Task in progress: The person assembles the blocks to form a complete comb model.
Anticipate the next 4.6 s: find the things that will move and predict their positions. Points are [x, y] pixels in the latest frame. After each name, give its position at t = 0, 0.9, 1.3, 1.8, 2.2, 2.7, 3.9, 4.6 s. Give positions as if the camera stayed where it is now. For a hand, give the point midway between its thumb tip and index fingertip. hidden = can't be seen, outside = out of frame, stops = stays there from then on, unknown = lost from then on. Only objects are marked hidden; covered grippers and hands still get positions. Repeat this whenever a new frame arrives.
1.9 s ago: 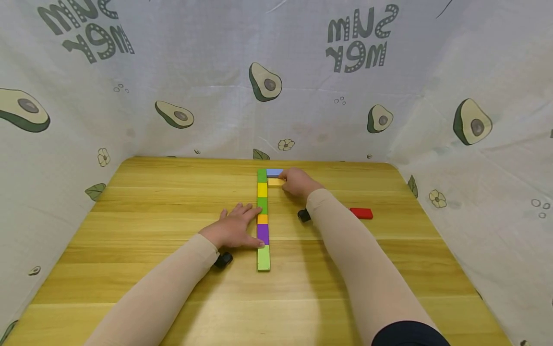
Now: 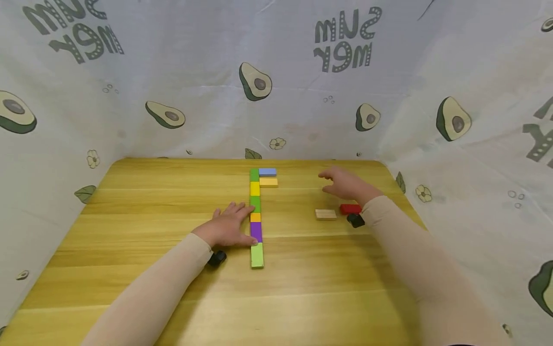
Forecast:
red rectangular block: [350, 209] [350, 208] [351, 208] [350, 208] [350, 208] [350, 208] [349, 201] [295, 192]
right hand: [331, 183] [361, 213] [362, 213] [362, 213] [363, 212] [362, 213] [359, 205] [306, 195]

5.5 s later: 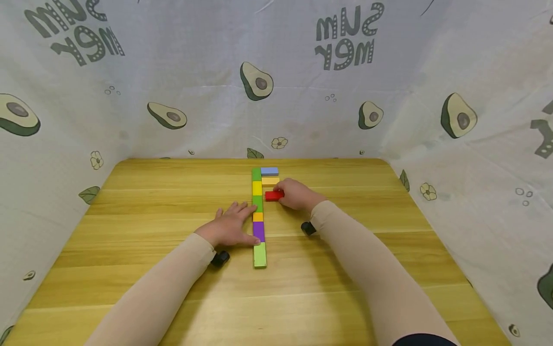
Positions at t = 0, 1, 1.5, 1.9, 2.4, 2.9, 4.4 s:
right hand: [286, 196] [283, 196] [285, 196] [287, 196] [298, 198] [311, 202] [314, 204]

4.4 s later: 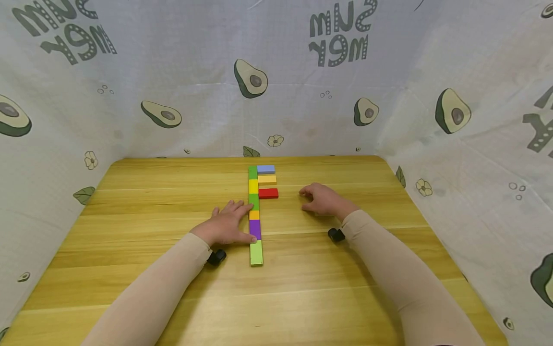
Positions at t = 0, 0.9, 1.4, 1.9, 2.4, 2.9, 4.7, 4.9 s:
right hand: [310, 201] [308, 202] [308, 202] [308, 202] [309, 202] [308, 202] [323, 209] [333, 213]

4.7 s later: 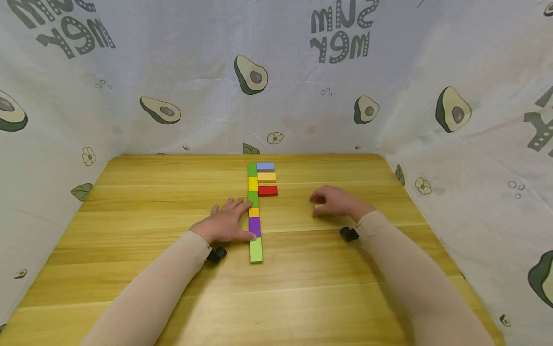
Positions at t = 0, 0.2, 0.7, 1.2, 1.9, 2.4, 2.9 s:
natural wood block: hidden [325, 207] [325, 208] [291, 201] [270, 204] [269, 205] hidden
right hand: [323, 207] [332, 211] [339, 209] [306, 204] [285, 206] [284, 208] unknown

